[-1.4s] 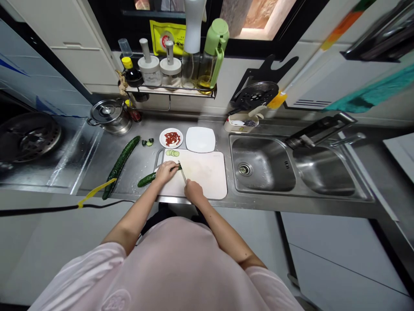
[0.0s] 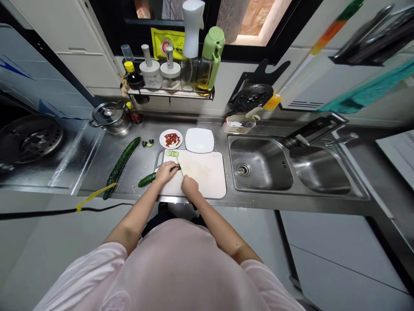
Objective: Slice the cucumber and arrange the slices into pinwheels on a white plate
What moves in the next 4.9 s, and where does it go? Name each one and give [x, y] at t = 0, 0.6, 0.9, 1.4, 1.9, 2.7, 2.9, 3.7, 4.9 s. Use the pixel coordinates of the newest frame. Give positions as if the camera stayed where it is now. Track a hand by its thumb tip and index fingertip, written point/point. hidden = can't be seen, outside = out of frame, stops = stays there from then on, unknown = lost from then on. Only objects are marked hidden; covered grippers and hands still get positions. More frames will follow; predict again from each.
kitchen knife with black handle: [182, 174] [182, 173] [184, 177] [182, 173] [185, 179] [199, 180] [200, 181] [204, 182] [208, 181]
thin cucumber slice: hidden hidden hidden hidden hidden [186, 170] [188, 169] [187, 170] [179, 155]
left hand: [177, 169]/[179, 167] [177, 169]/[179, 167] [177, 169]/[179, 167] [177, 169]/[179, 167] [177, 168]/[179, 167] [176, 169]/[177, 164] [175, 166]/[175, 163] [188, 172]/[189, 169] [177, 154]/[178, 152]
right hand: [186, 184]/[184, 181] [186, 183]/[184, 181] [187, 186]/[186, 184] [186, 183]/[184, 181] [189, 191]/[188, 190] [203, 187]/[202, 183] [204, 187]/[205, 179] [206, 187]/[207, 176] [211, 188]/[213, 179]

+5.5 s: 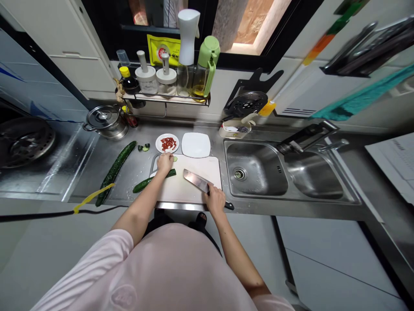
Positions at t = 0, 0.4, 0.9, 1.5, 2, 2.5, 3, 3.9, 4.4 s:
kitchen knife with black handle: [204, 186] [202, 185] [190, 180] [181, 180] [181, 179] [182, 186] [181, 181] stops
left hand: [172, 158]/[173, 158] [167, 164]/[168, 163] [171, 172]/[172, 171] stops
right hand: [207, 193]/[209, 184] [203, 190]/[205, 184] [191, 185]/[191, 186] [183, 185]/[183, 185] [182, 186]/[182, 186] [185, 192]/[184, 192] [184, 189]/[183, 187] stops

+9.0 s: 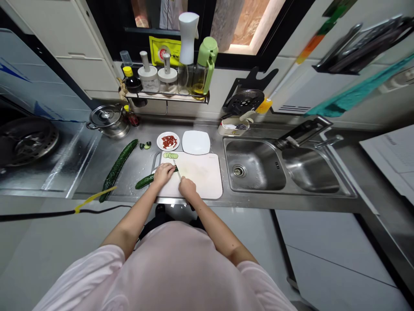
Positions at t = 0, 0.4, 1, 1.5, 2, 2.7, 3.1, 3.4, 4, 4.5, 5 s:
kitchen knife with black handle: [180, 175] [182, 181] [188, 182] [199, 181] [200, 183] [204, 184] [204, 183] [204, 183] [200, 182] [194, 180] [185, 179]
thin cucumber slice: hidden hidden [181, 172] [184, 170] [184, 172] [178, 158] stops
left hand: [174, 169]/[176, 168] [174, 169]/[176, 168] [174, 169]/[176, 167] [175, 165]/[175, 162] [184, 173]/[184, 171] [174, 158]/[175, 156] [175, 157]/[176, 155] [176, 158]/[177, 156] [170, 162]/[171, 160] [173, 169]/[174, 167] [174, 169]/[176, 167]
right hand: [183, 184]/[182, 183] [186, 190]/[184, 188] [192, 189]/[191, 189] [203, 186]/[203, 178] [203, 188]/[204, 179] [207, 190]/[208, 181] [207, 190]/[208, 181] [207, 189]/[208, 181] [203, 185]/[203, 181] [195, 183]/[194, 185] [186, 183]/[186, 183]

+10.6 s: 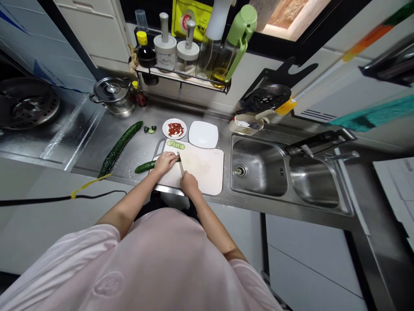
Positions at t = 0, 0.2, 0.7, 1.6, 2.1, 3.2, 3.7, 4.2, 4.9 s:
kitchen knife with black handle: [182, 170] [181, 167] [182, 170] [183, 174] [180, 166] [181, 166] [182, 172] [184, 177] [198, 174]
right hand: [184, 178]/[183, 177] [183, 174]/[182, 173] [184, 178]/[183, 177] [185, 181]/[184, 180] [183, 174]/[182, 172] [183, 174]/[182, 172] [185, 180]/[184, 179] [187, 185]/[186, 184] [202, 180]/[201, 176]

